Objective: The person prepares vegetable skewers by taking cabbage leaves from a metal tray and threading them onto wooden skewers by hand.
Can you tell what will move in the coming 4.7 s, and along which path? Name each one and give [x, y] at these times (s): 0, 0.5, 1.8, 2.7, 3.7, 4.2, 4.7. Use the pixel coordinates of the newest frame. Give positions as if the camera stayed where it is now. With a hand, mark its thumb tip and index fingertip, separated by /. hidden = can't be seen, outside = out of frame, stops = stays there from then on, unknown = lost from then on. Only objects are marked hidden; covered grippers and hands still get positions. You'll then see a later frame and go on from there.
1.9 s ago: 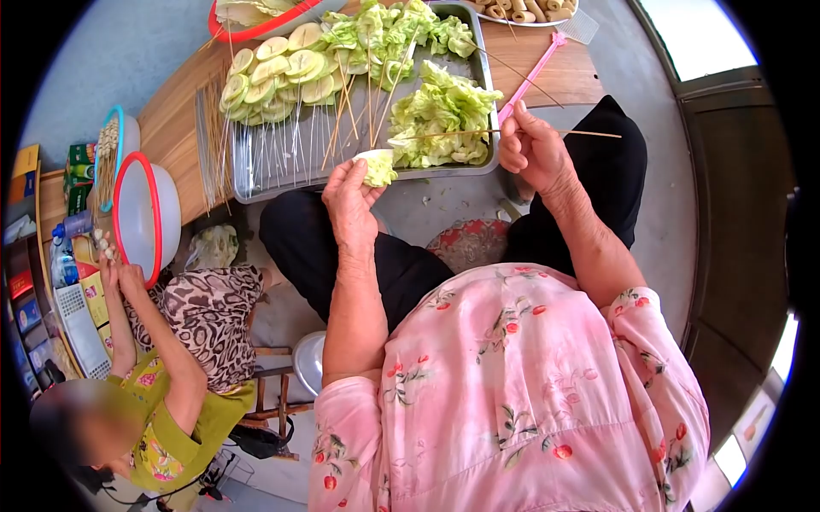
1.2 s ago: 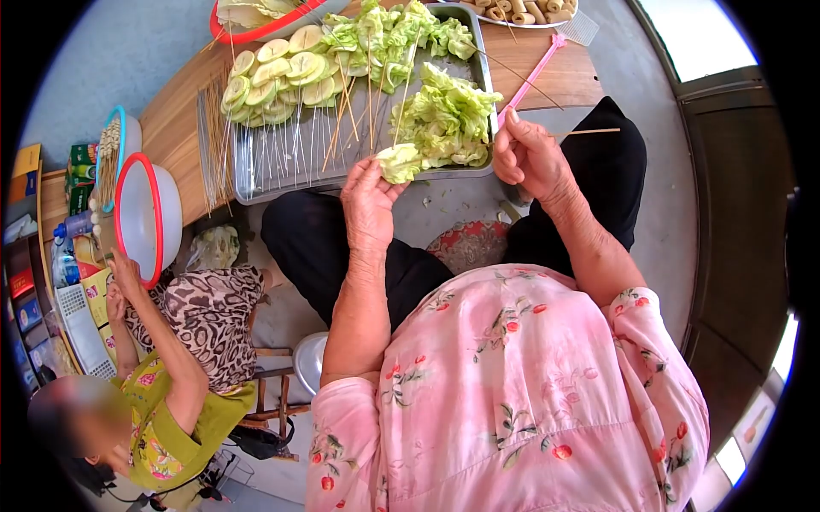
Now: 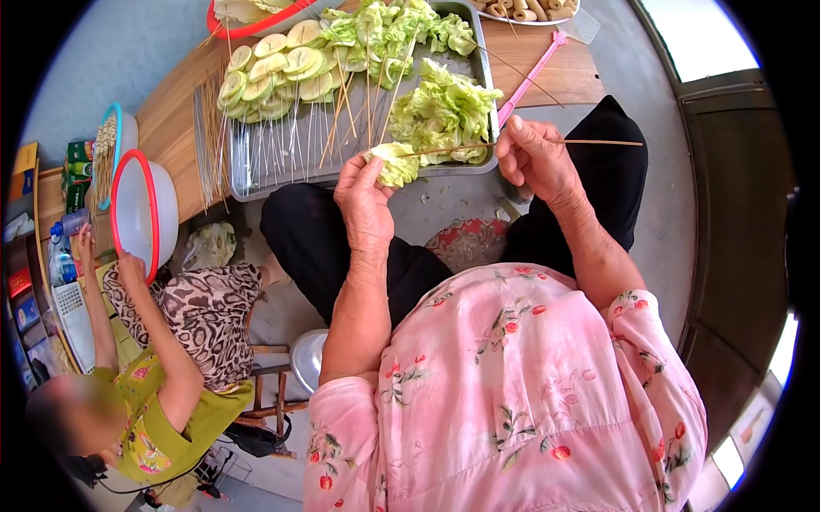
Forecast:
wooden skewer: [512, 143] [510, 156] [487, 128] [485, 126] [526, 100] [538, 103] [542, 104]
cabbage leaf: [395, 164] [396, 164] [393, 153] [395, 149] [430, 105] [444, 100] [449, 97]
left hand: [373, 157]/[376, 152] [373, 157]/[379, 153] [364, 144]/[379, 140] [368, 143]/[383, 135] [380, 150]/[374, 141] [378, 147]/[375, 146] [389, 147]/[388, 143]
right hand: [515, 116]/[502, 153] [488, 136]/[483, 171] [499, 96]/[486, 128] [494, 96]/[485, 133] [535, 73]/[514, 105] [537, 76]/[517, 106] [544, 76]/[523, 105]

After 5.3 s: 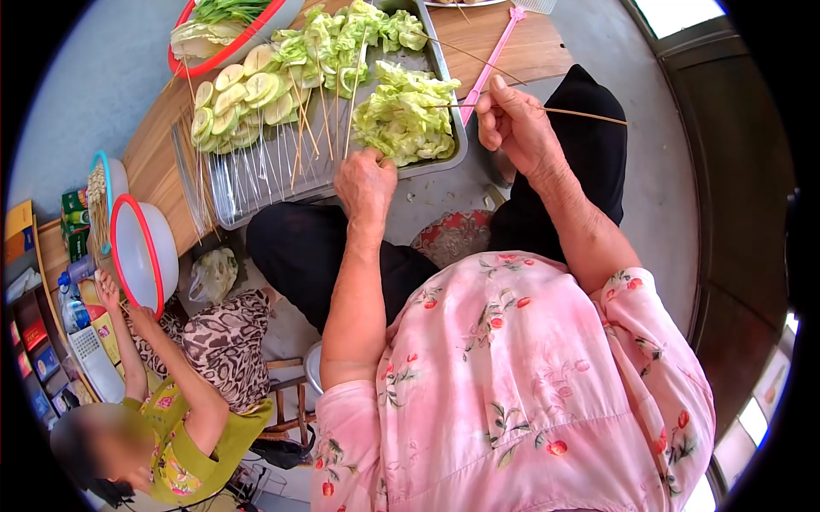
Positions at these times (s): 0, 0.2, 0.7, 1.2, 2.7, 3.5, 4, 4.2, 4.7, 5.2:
wooden skewer: [509, 106] [509, 105] [508, 111] [494, 137] [503, 115] [485, 128] [477, 128] [481, 129] [483, 145] [484, 145]
cabbage leaf: [413, 110] [413, 109] [415, 103] [413, 130] [392, 108] [381, 146] stops
cabbage leaf: [382, 156] [374, 153] [367, 135] [385, 134] [350, 141] stops
left hand: [382, 161]/[377, 158] [377, 162]/[374, 155] [359, 147]/[359, 140] [395, 144]/[388, 145] [349, 158]/[345, 145] [331, 151]/[338, 145] [332, 152]/[338, 147] [325, 152]/[334, 145] [328, 152]/[336, 144] [334, 152]/[338, 142]
right hand: [500, 78]/[483, 109] [502, 77]/[484, 109] [491, 84]/[465, 107] [433, 125]/[428, 128] [478, 102]/[456, 113] [467, 115]/[448, 139] [461, 118]/[443, 139] [464, 120]/[446, 139] [445, 140]/[435, 152] [442, 141]/[433, 153]

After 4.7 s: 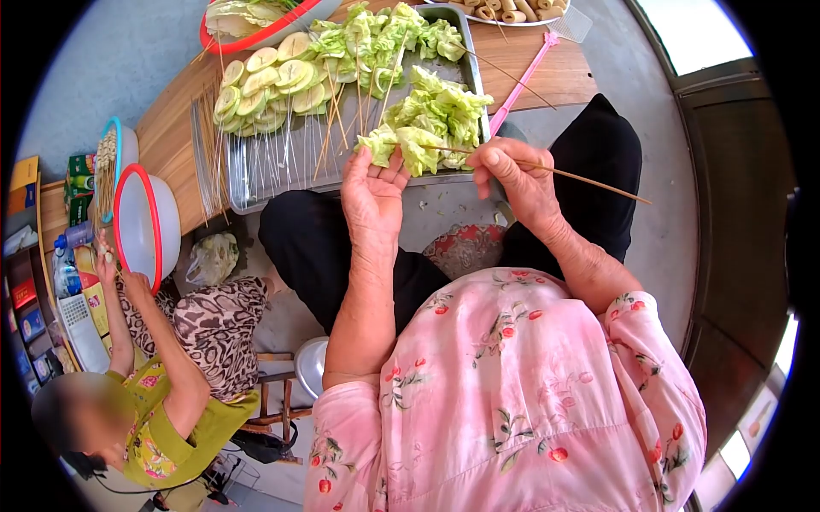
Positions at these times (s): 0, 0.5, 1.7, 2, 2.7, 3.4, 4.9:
wooden skewer: [519, 161] [520, 162] [515, 160] [508, 161] [505, 155] [498, 149] [453, 175]
cabbage leaf: [419, 150] [419, 148] [418, 151] [416, 156] [423, 156] [431, 154] [377, 162]
cabbage leaf: [379, 145] [381, 143] [381, 147] [378, 149] [386, 154] [389, 153] [341, 149]
left hand: [362, 149]/[369, 143] [368, 149]/[372, 140] [367, 150]/[371, 141] [364, 151]/[365, 145] [364, 157]/[373, 150] [372, 160]/[384, 146] [322, 160]/[332, 138]
right hand: [486, 152]/[472, 162] [484, 153]/[470, 163] [477, 152]/[467, 169] [481, 145]/[466, 172] [490, 134]/[472, 165] [510, 121]/[486, 152] [487, 142]/[464, 133]

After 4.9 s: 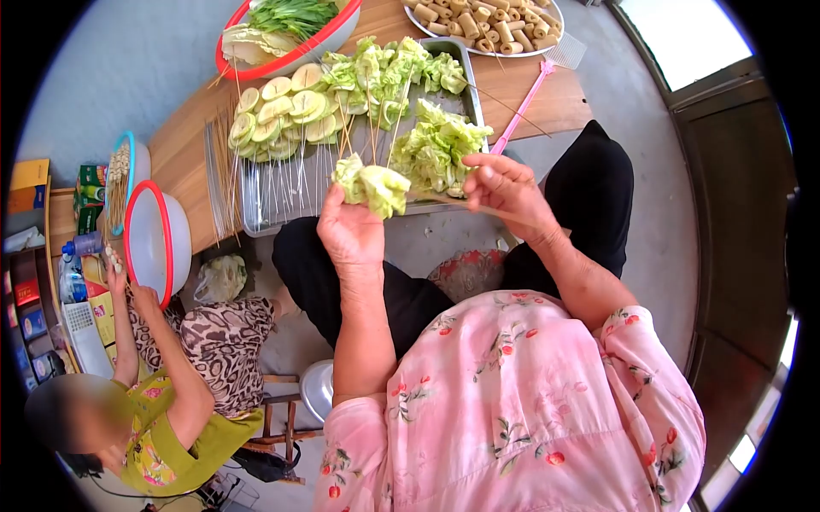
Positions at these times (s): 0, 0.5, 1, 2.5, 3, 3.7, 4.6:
wooden skewer: [455, 202] [422, 184] [485, 95] [479, 99] stops
wooden skewer: hidden hidden hidden [215, 208] [227, 198] [226, 195] [193, 236]
cabbage leaf: [384, 191] [363, 172] [447, 69] stops
cabbage leaf: [351, 178] [327, 164] [426, 56] stops
left hand: [335, 187]/[343, 167] [307, 187]/[316, 166] [341, 183]/[347, 169] [225, 257]/[228, 253] [234, 242]/[245, 241] [241, 241]/[244, 243] [221, 298]/[224, 302]
right hand: [485, 171]/[465, 163] [477, 207]/[470, 209] [506, 118]/[505, 118] [451, 188]/[450, 180] [444, 187]/[443, 181] stops

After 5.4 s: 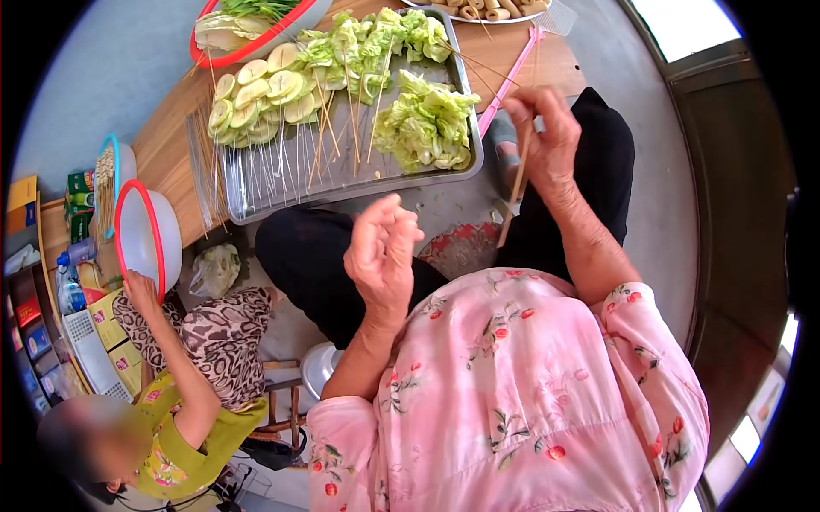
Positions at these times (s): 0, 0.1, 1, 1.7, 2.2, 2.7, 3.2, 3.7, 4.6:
wooden skewer: [527, 138] [549, 88] [551, 138] [530, 137] [514, 153] [509, 155] [513, 153] [513, 148] [495, 130]
cabbage leaf: hidden hidden [390, 121] [383, 133] [382, 136] [374, 134] [381, 139] [393, 137] [390, 136]
left hand: [403, 218]/[405, 211] [389, 198]/[391, 188] [385, 134]/[376, 128] [378, 150]/[373, 135] [369, 137]/[373, 130] [362, 141]/[364, 132] [368, 142]/[372, 135] [376, 140]/[382, 139] [373, 141]/[386, 136]
right hand: [506, 104]/[518, 99] [529, 91]/[534, 95] [508, 102]/[500, 113] [505, 116]/[488, 139] [481, 137]/[474, 163] [473, 142]/[469, 162] [475, 137]/[470, 159] [479, 132]/[474, 157] [505, 105]/[494, 134]

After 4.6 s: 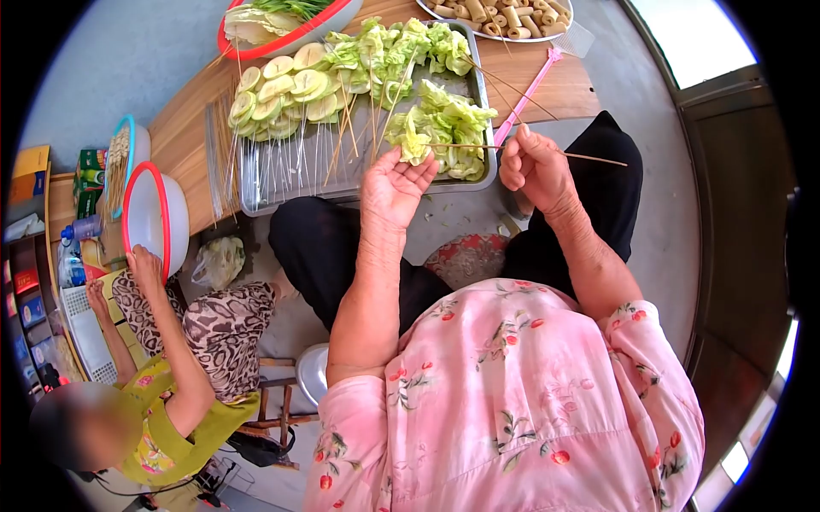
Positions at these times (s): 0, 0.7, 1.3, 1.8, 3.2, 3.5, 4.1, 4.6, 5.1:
wooden skewer: [515, 148] [501, 140] [501, 142] [533, 123] [549, 131] [550, 132] [552, 131] [549, 129] [544, 138]
cabbage leaf: [413, 145] [410, 143] [418, 142] [446, 111] [461, 115] stops
cabbage leaf: hidden hidden hidden hidden [396, 148] [411, 155] [415, 167] [421, 170] [423, 169]
left hand: [395, 148]/[409, 145] [395, 147]/[409, 140] [403, 146]/[417, 140] [389, 150]/[392, 145] [400, 149]/[395, 142] [411, 160]/[398, 145] [414, 169]/[413, 156] [423, 174]/[426, 169] [411, 169]/[411, 159]
right hand: [527, 125]/[514, 152] [514, 117]/[507, 146] [502, 118]/[492, 145] [538, 103]/[521, 125] [543, 109]/[528, 133] [544, 110]/[525, 134] [547, 108]/[529, 128] [544, 107]/[531, 129] [520, 118]/[505, 134]

